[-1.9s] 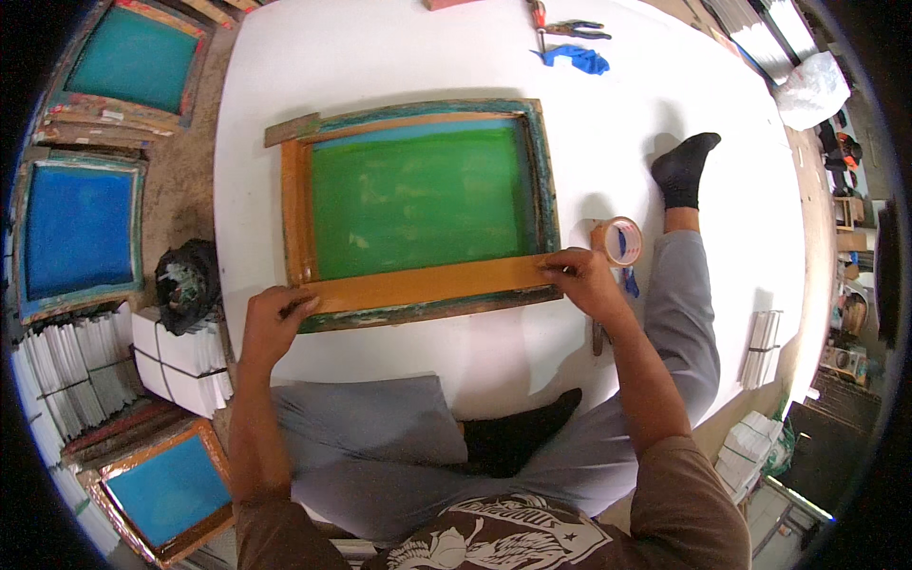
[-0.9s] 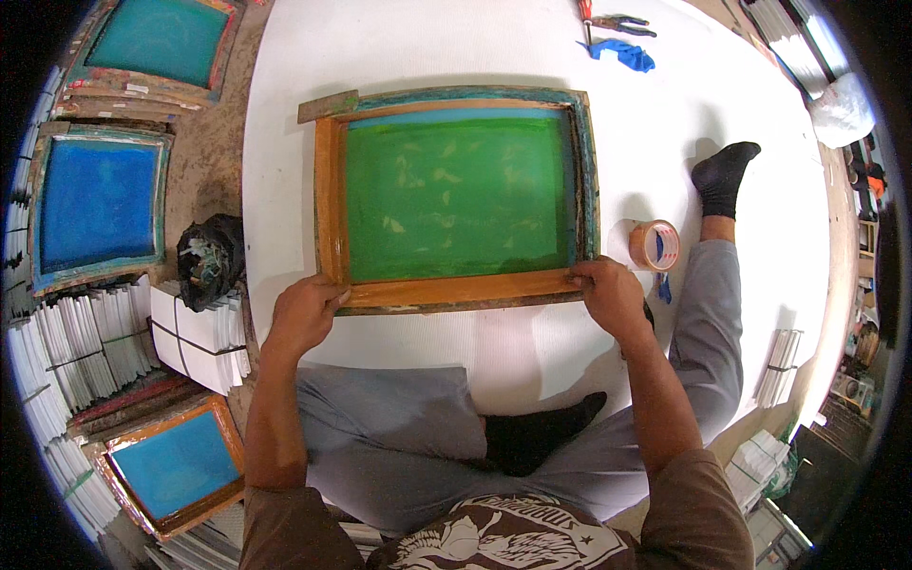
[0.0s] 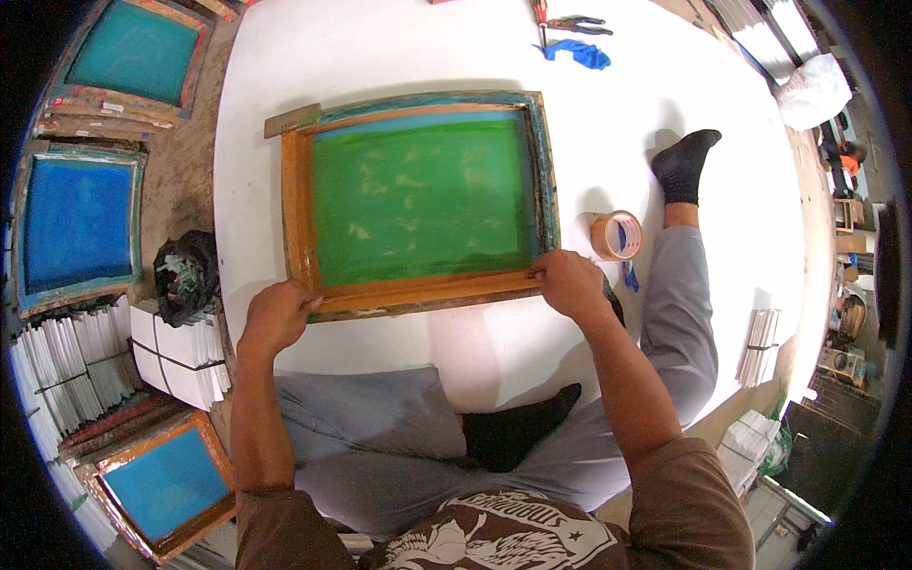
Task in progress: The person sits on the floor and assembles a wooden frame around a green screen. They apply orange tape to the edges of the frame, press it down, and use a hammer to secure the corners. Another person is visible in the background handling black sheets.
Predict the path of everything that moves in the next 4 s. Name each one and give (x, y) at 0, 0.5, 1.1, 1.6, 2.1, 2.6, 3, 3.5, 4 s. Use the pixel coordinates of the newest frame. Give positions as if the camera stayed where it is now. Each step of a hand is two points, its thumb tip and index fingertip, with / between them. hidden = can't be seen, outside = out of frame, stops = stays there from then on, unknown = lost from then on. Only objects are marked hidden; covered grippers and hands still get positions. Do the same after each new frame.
left hand: (315, 303)/(308, 305) (314, 307)/(304, 306) (339, 323)/(334, 292) (327, 292)/(326, 264) (331, 260)/(327, 231) (419, 290)/(443, 267) (349, 312)/(355, 271) (342, 241)/(311, 216) (341, 239)/(303, 214)
right hand: (546, 276)/(546, 276) (544, 280)/(547, 277) (534, 289)/(522, 252) (530, 268)/(523, 255) (537, 254)/(535, 235) (482, 236)/(493, 191) (473, 238)/(487, 187) (366, 257)/(384, 202) (456, 229)/(482, 180)

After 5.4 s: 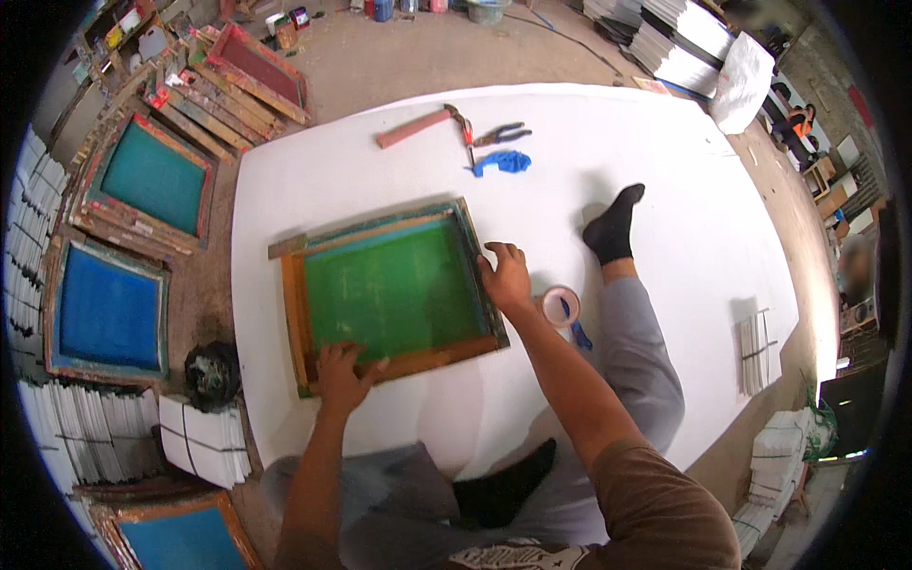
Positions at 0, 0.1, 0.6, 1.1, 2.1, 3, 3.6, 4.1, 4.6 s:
hammer with reddish handle: (423, 124) (423, 124) (429, 125) (427, 164) (433, 380) (435, 379) (537, 299) (522, 270) (527, 284)
left hand: (382, 365)/(358, 346) (390, 366)/(370, 352) (412, 400)/(397, 393) (406, 385)/(394, 373) (392, 378)/(394, 366) (390, 375)/(391, 367) (413, 378)/(409, 356) (399, 379)/(385, 362) (340, 355)/(303, 338)
right hand: (481, 258)/(488, 244) (460, 233)/(465, 215) (393, 149)/(403, 138) (446, 187)/(439, 185) (441, 399)/(448, 365) (443, 396)/(448, 365) (533, 310)/(547, 276) (514, 282)/(517, 253) (429, 338)/(438, 300)

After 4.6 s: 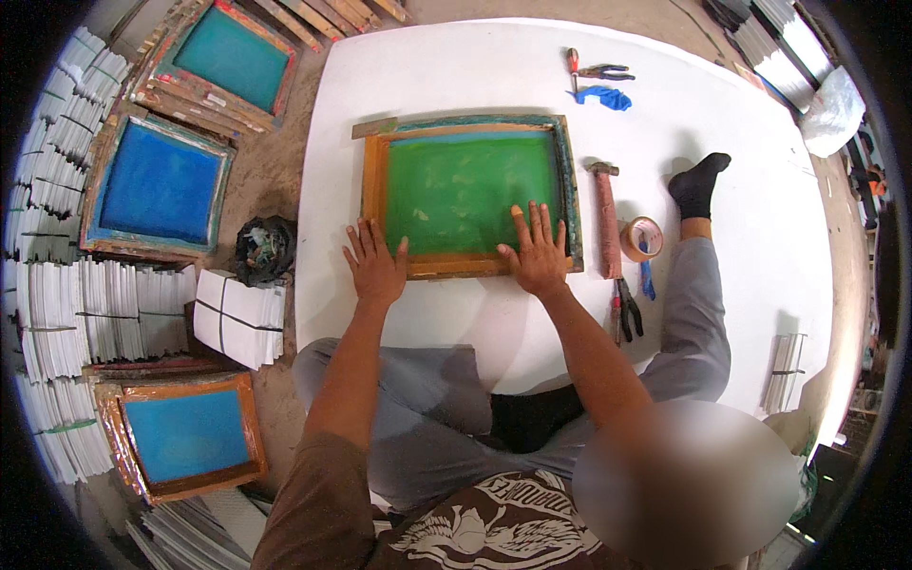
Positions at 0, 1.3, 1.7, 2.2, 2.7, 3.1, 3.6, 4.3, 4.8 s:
wooden frame with green screen: (472, 194) (472, 194) (472, 194) (473, 191) (468, 189) (478, 188) (449, 216) (462, 213) (473, 209)
strip of orange-brown tape: (469, 266) (469, 266) (469, 266) (477, 263) (471, 263) (470, 258) (412, 275) (401, 255) (398, 229)
left hand: (405, 244)/(370, 221) (514, 260)/(450, 228) (510, 267)/(455, 231) (382, 251)/(353, 254) (376, 256)/(359, 257) (365, 243)/(347, 240) (367, 253)/(365, 255) (408, 263)/(388, 268) (406, 261)/(391, 251)
right hand: (502, 244)/(519, 208) (529, 255)/(586, 218) (539, 268)/(589, 219) (563, 250)/(599, 219) (568, 247)/(586, 222) (562, 261)/(590, 228) (545, 226)/(569, 187) (559, 233)/(587, 205) (556, 264)/(575, 260)

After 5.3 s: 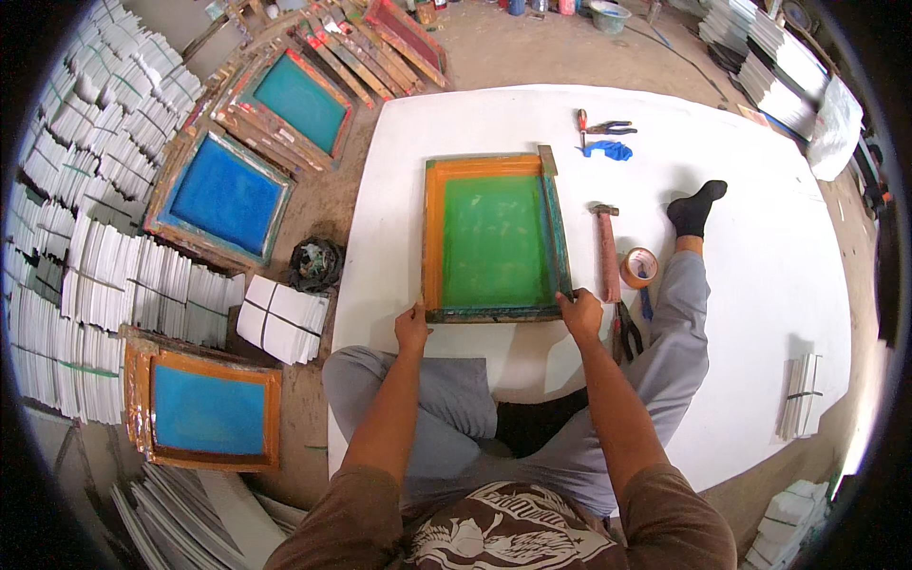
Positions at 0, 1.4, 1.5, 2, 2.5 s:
left hand: (426, 298)/(425, 305) (435, 296)/(420, 295) (434, 299)/(415, 298) (431, 297)/(420, 295) (416, 291)/(407, 287)
right hand: (562, 295)/(577, 296) (585, 283)/(603, 270) (554, 294)/(581, 284) (557, 302)/(569, 300) (625, 275)/(640, 262)

